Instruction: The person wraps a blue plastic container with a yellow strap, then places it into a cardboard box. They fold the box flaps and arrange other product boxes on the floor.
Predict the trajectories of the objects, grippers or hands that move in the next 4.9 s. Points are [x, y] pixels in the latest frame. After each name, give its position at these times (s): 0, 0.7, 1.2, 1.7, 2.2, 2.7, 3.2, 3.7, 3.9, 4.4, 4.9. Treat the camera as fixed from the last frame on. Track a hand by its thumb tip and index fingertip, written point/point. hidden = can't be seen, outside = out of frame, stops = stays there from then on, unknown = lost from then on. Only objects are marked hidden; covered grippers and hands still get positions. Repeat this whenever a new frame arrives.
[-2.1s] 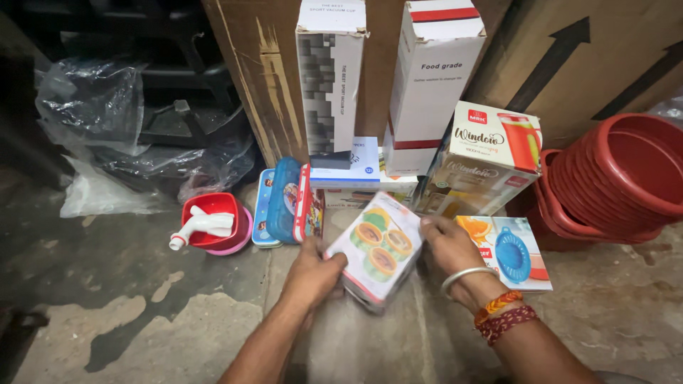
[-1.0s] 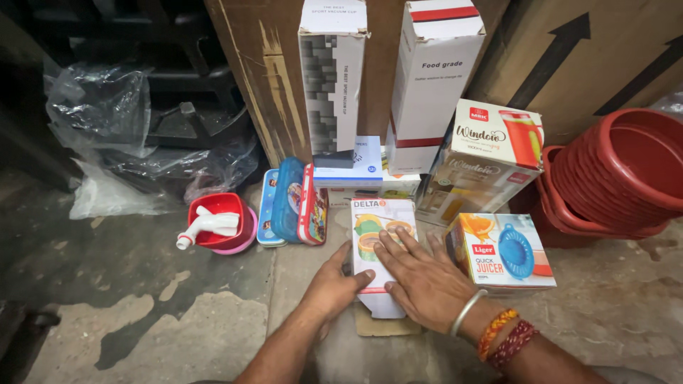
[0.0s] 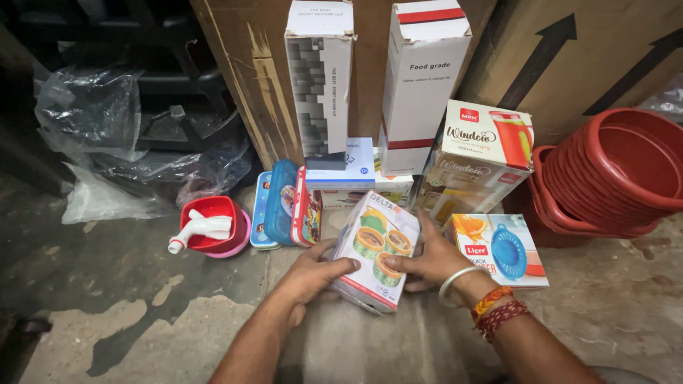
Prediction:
white Delta 3 product box: [375, 253] [365, 246] [357, 252] [360, 248] [366, 248] [364, 248] [362, 251] [373, 250] [373, 253] [376, 254] [382, 257]
left hand: [357, 264]/[340, 243] [348, 290]/[317, 208] [353, 280]/[317, 231] [329, 252]/[321, 235] [328, 251]/[322, 236] [328, 249]/[323, 237] [330, 250]/[326, 242] [343, 248]/[328, 242] [332, 254]/[324, 256] [332, 250]/[341, 260] [337, 249]/[340, 267]
right hand: [383, 258]/[418, 215] [392, 281]/[411, 232] [402, 258]/[398, 217] [378, 274]/[364, 239] [359, 282]/[341, 242] [354, 277]/[340, 225] [386, 258]/[403, 221] [412, 229]/[421, 223] [404, 247]/[417, 225] [341, 299]/[346, 246] [341, 311]/[353, 246]

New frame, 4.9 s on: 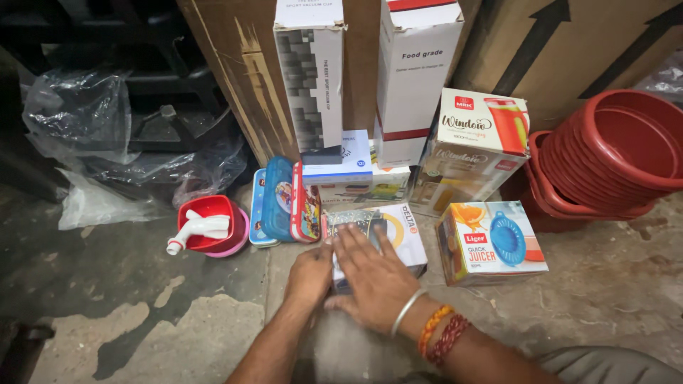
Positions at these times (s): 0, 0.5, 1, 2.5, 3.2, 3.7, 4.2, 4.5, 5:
white Delta 3 product box: [375, 244] [374, 243] [365, 245] [360, 248] [362, 253] [361, 246] [364, 244] stops
left hand: [330, 239]/[333, 257] [329, 240]/[334, 263] [327, 236]/[334, 249] [335, 245]/[337, 242] [333, 246]/[330, 234] [322, 244]/[314, 241] [327, 244]/[323, 233] [325, 243]/[323, 234] [318, 241]/[325, 241]
right hand: [335, 300]/[344, 235] [364, 272]/[351, 221] [380, 233]/[408, 201] [360, 257]/[386, 206] [383, 224]/[410, 209] [393, 232]/[404, 215] [336, 295]/[350, 229] [377, 274]/[373, 221] [353, 307]/[333, 244]

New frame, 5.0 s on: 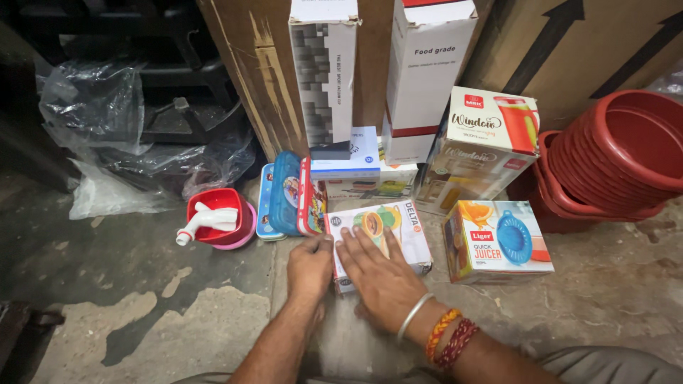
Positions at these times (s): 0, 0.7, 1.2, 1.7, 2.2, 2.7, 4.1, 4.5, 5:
white Delta 3 product box: [379, 243] [382, 243] [380, 237] [382, 243] [372, 230] [374, 234] stops
left hand: [329, 238]/[336, 238] [349, 254]/[337, 241] [351, 253]/[353, 250] [354, 270]/[349, 254] [358, 278]/[338, 228] [374, 272]/[327, 193] [368, 277]/[333, 199] stops
right hand: [362, 305]/[344, 241] [408, 267]/[416, 208] [361, 271]/[371, 221] [385, 241]/[411, 199] [396, 246]/[408, 215] [403, 264]/[403, 217] [347, 296]/[363, 224] [341, 248]/[372, 192] [358, 266]/[383, 202]

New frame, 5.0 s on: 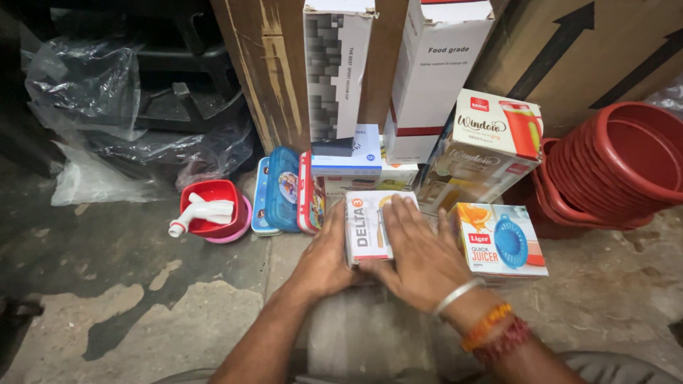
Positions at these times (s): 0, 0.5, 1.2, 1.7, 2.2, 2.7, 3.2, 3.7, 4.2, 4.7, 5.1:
white Delta 3 product box: [382, 233] [385, 233] [378, 228] [379, 227] [381, 224] [376, 227] [381, 225] [382, 224] [378, 225] [376, 221] [380, 219]
left hand: [373, 277]/[339, 197] [347, 256]/[352, 213] [373, 270]/[330, 177] [376, 271]/[335, 181] [372, 270]/[338, 185] [369, 268]/[339, 186] [369, 265]/[339, 184] [366, 265]/[338, 184] [378, 267]/[333, 179] [358, 245]/[354, 204] [401, 269]/[357, 205]
right hand: [362, 264]/[389, 200] [385, 277]/[390, 201] [393, 261]/[410, 206] [382, 242]/[411, 207] [344, 272]/[359, 215] [352, 244]/[386, 184] [361, 301]/[377, 230] [347, 293]/[354, 225] [402, 238]/[399, 216] [418, 227]/[408, 226] [420, 240]/[422, 211]

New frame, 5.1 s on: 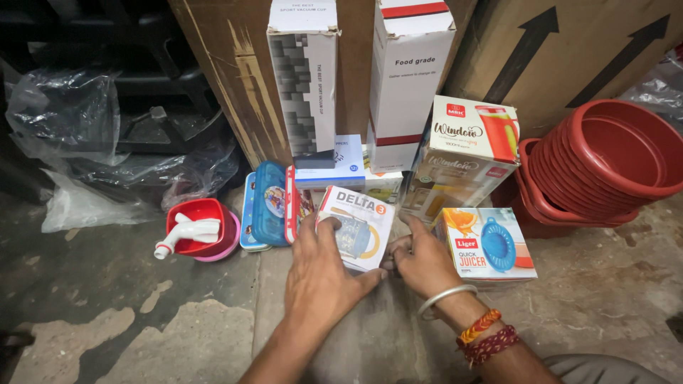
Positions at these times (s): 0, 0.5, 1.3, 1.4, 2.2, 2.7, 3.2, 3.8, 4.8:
white Delta 3 product box: [354, 229] [345, 223] [352, 246] [354, 248] [359, 243] stops
left hand: [378, 278]/[331, 217] [323, 249]/[317, 201] [341, 240]/[314, 225] [340, 239]/[314, 226] [339, 297]/[314, 227] [349, 291]/[324, 225] [335, 282]/[338, 231] [326, 282]/[322, 229] [360, 296]/[321, 233]
right hand: [399, 247]/[400, 217] [394, 252]/[393, 240] [373, 245]/[389, 237] [375, 244]/[390, 239] [379, 251]/[391, 244] [362, 269]/[366, 229] [352, 303]/[366, 211] [379, 352]/[364, 258] [359, 294]/[363, 226]

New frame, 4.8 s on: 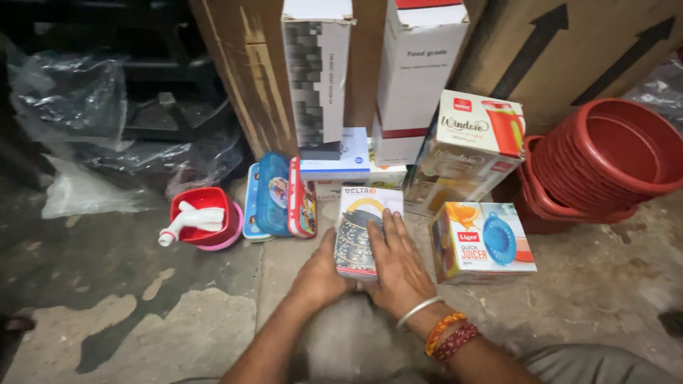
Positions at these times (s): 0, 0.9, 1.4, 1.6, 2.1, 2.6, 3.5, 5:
left hand: [367, 288]/[329, 225] [359, 239]/[337, 237] [376, 276]/[334, 218] [386, 298]/[332, 220] [378, 294]/[353, 219] [366, 289]/[360, 221] [332, 241]/[334, 232] [356, 257]/[340, 237]
right hand: [367, 285]/[373, 218] [373, 286]/[394, 232] [383, 292]/[398, 209] [390, 288]/[394, 216] [395, 329]/[382, 236] [373, 309]/[371, 211] [371, 295]/[377, 210] [378, 297]/[387, 216]

